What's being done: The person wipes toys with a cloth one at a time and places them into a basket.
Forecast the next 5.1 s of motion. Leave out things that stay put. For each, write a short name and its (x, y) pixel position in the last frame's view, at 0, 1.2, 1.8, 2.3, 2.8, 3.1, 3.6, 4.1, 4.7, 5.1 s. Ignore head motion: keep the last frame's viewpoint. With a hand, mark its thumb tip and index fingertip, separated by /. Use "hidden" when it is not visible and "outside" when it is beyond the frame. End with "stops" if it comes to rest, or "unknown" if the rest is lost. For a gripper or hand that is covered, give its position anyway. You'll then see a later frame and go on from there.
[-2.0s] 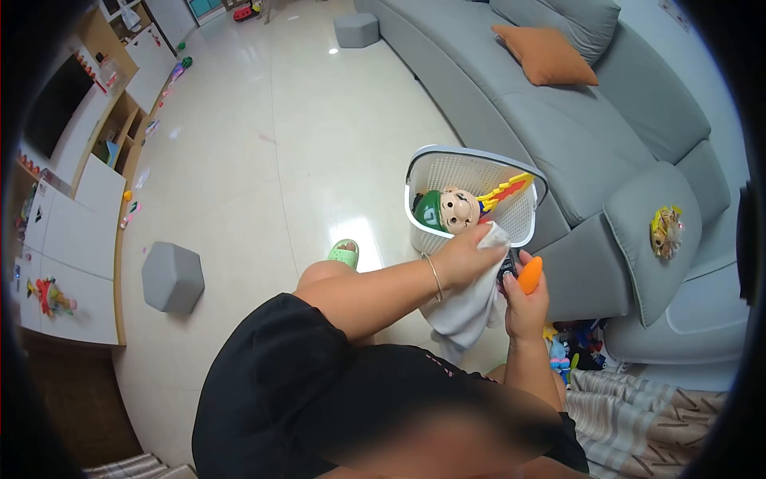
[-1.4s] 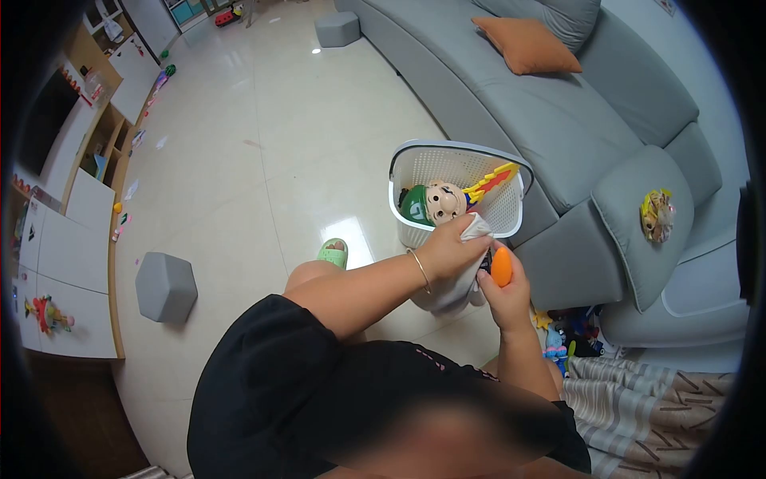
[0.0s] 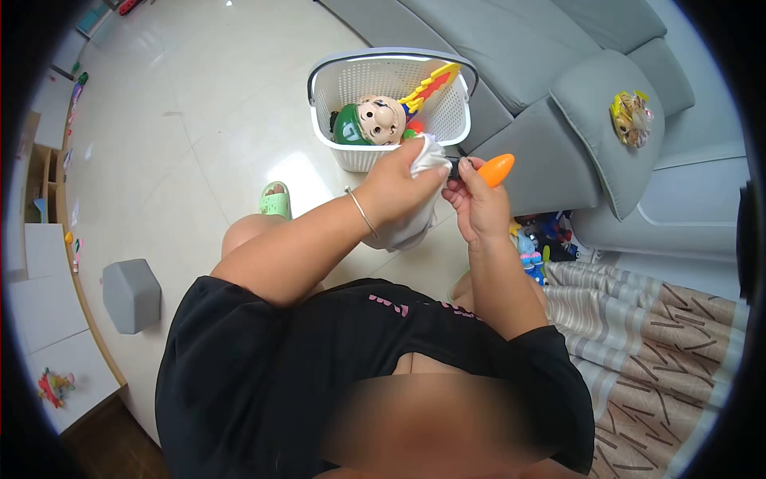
white cloth: (413, 210) (408, 192) (401, 163) (366, 130) (346, 108) (352, 109) (396, 184) (430, 166) (429, 162) (400, 204)
orange toy carrot: (494, 170) (481, 187) (487, 173) (448, 109) (427, 107) (458, 102) (453, 176) (453, 192) (447, 195) (442, 183)
black and silver toy car: (454, 166) (443, 165) (450, 168) (422, 115) (418, 130) hidden hidden hidden hidden hidden
left hand: (442, 170)/(436, 162) (425, 150)/(425, 143) (439, 181)/(433, 163) (381, 134)/(376, 118) (360, 115)/(355, 105) (363, 116)/(362, 103) (420, 175)/(425, 119) (434, 185)/(449, 156) (435, 182)/(446, 153) (426, 157)/(436, 140)
right hand: (464, 164)/(464, 159) (443, 183)/(459, 167) (456, 172)/(456, 165) (430, 119)/(439, 107) (432, 118)/(436, 108) (435, 109)/(437, 113) (481, 157)/(431, 173) (469, 157)/(432, 186) (461, 166)/(432, 164) (460, 174)/(429, 181)

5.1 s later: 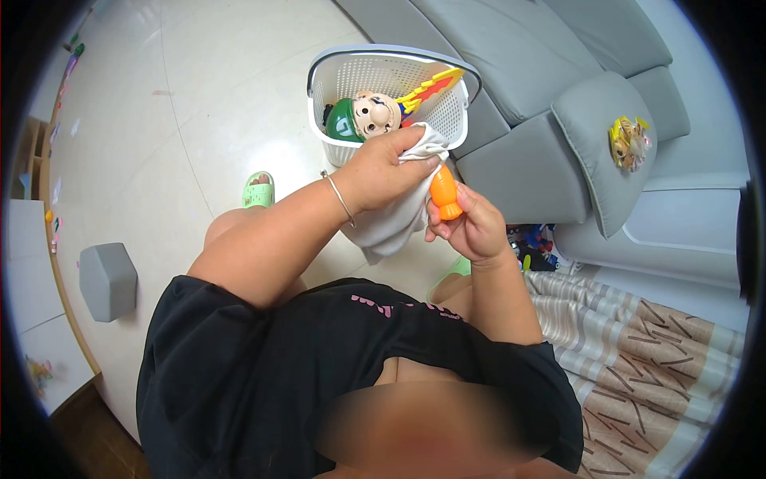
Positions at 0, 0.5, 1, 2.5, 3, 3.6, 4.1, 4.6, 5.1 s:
white cloth: (401, 210) (428, 160) (406, 199) (400, 205) (401, 214) (415, 190) (427, 173) (385, 226) (397, 205)
orange toy carrot: (445, 193) (450, 193) (434, 191) (444, 179) (458, 175) (450, 180) (440, 209) (449, 185) (447, 184)
left hand: (433, 165)/(443, 148) (432, 176)/(441, 160) (430, 169)/(433, 156) (429, 164)/(429, 153) (438, 179)/(437, 169) (431, 170)/(441, 144) (435, 191)/(431, 176) (426, 173)/(425, 162) (425, 171)/(425, 160)
right hand: (465, 186)/(432, 189) (469, 180)/(442, 191) (442, 186)/(423, 167) (438, 189)/(443, 163) (465, 174)/(457, 160) (463, 174)/(441, 153) (452, 174)/(425, 198) (436, 182)/(443, 169) (445, 186)/(439, 176)

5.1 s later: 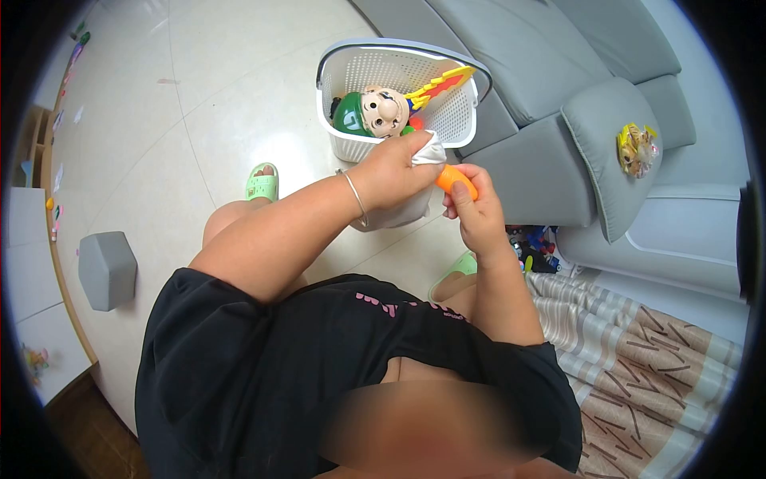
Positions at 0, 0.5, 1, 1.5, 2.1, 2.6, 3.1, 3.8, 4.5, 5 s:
white cloth: (407, 201) (425, 150) (413, 204) (439, 205) (441, 232) (432, 189) (408, 182) (407, 182) (403, 194) (397, 185)
orange toy carrot: (457, 182) (464, 177) (461, 156) (492, 141) (521, 138) (527, 145) (470, 185) (459, 187) (470, 188) (484, 173)
left hand: (437, 168)/(436, 157) (435, 168)/(431, 149) (435, 168)/(447, 168) (445, 197)/(447, 208) (462, 240)/(477, 241) (440, 161)/(459, 153) (454, 195)/(452, 189) (437, 184)/(434, 165) (443, 193)/(447, 181) (411, 207)/(431, 186)
right hand: (456, 183)/(449, 174) (456, 185)/(466, 163) (474, 164)/(465, 146) (515, 152)/(490, 142) (544, 150)/(516, 144) (548, 154)/(527, 145) (488, 169)/(453, 184) (462, 183)/(447, 174) (489, 184)/(468, 168) (479, 185)/(476, 159)

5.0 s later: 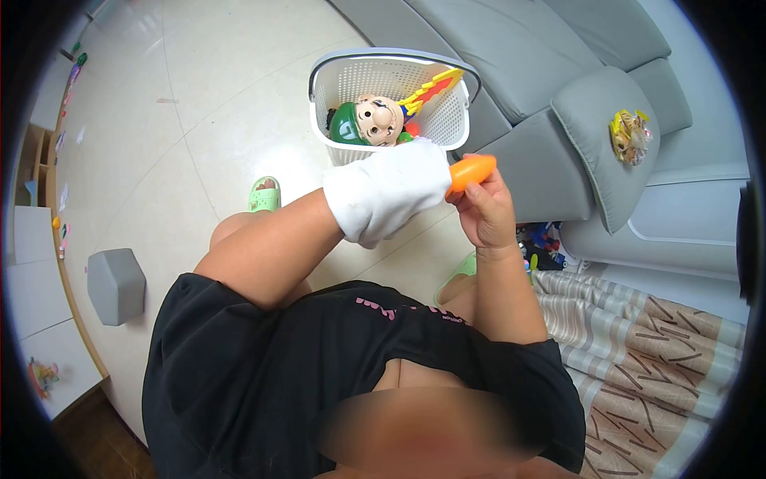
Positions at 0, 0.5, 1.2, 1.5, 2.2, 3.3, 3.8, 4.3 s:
white cloth: (387, 189) (394, 182) (401, 189) (400, 188) (363, 182) (445, 184) (489, 218) (495, 236)
orange toy carrot: (472, 171) (452, 174) (457, 158) (452, 154) (443, 146) (506, 132) hidden hidden
left hand: (401, 210)/(419, 188) (416, 195)/(430, 182) (429, 196)/(434, 185) (428, 199)/(431, 187) (400, 170)/(402, 167) (459, 215)/(467, 177) (490, 243)/(498, 210) (497, 232)/(504, 200)
right hand: (467, 184)/(463, 158) (466, 177)/(439, 172) (457, 182)/(431, 176) (465, 183)/(431, 170) (449, 141)/(448, 137) (502, 215)/(503, 224) (521, 266)/(523, 267) (523, 243)/(521, 241)

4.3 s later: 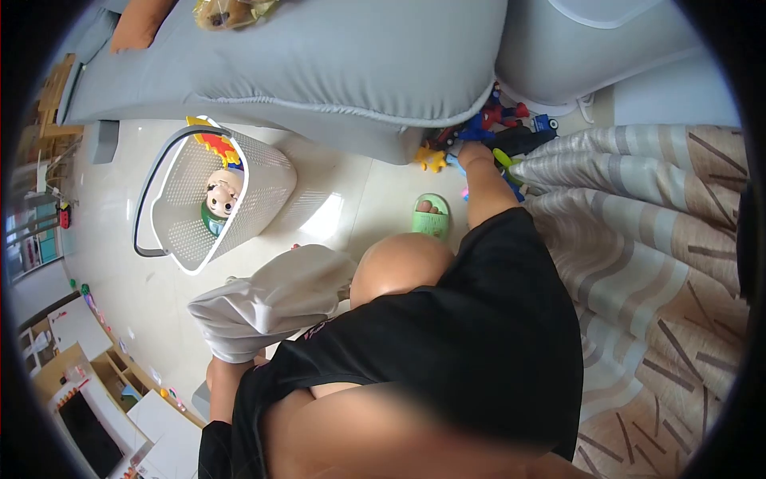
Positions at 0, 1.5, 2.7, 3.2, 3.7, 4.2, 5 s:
white cloth: (269, 299) (202, 360) (189, 360) (188, 344) (202, 339) (203, 340) (194, 356)
green and blue toy car: hidden (230, 349) (184, 346) (175, 340) (195, 338) (205, 343) (186, 336)
left hand: (276, 285)/(257, 246) (212, 352)/(206, 346) (195, 355)/(180, 350) (189, 333)/(180, 327) (206, 335)/(201, 330) (208, 340)/(203, 332) (187, 344)/(181, 337)
right hand: (466, 150)/(466, 146) (237, 361)/(218, 312) (197, 350)/(176, 328) (194, 342)/(168, 328) (208, 335)/(188, 328) (210, 332)/(192, 330) (202, 342)/(183, 324)

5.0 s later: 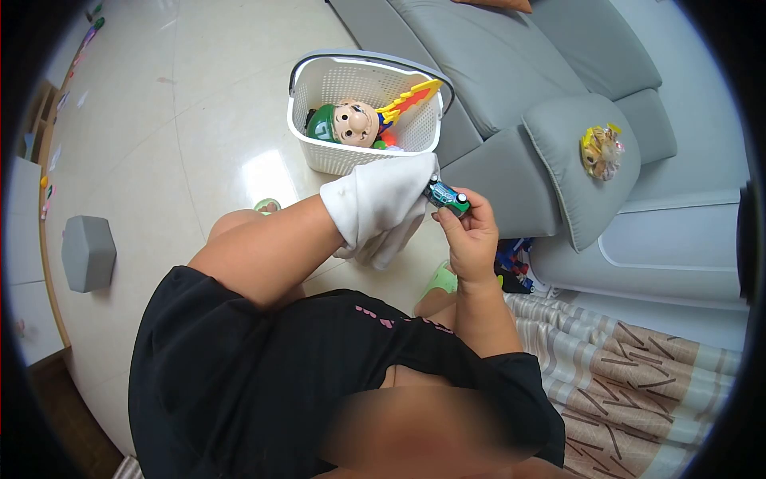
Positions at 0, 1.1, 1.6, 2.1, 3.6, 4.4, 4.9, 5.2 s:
white cloth: (377, 206) (380, 202) (383, 204) (384, 204) (380, 207) (381, 219) (387, 227) (382, 227)
green and blue toy car: (446, 198) (442, 197) (443, 202) (439, 219) (447, 201) (461, 206) (462, 202) (466, 216)
left hand: (422, 198)/(424, 187) (420, 203)/(429, 177) (410, 215)/(416, 204) (429, 207)/(428, 198) (418, 214)/(423, 204) (427, 231)/(436, 224) (422, 234)/(423, 224) (419, 237)/(433, 230)
right hand: (439, 213)/(452, 190) (448, 211)/(443, 192) (446, 207)/(438, 196) (449, 208)/(426, 202) (460, 203)/(435, 196) (477, 217)/(447, 196) (467, 221)/(435, 190) (482, 220)/(443, 193)

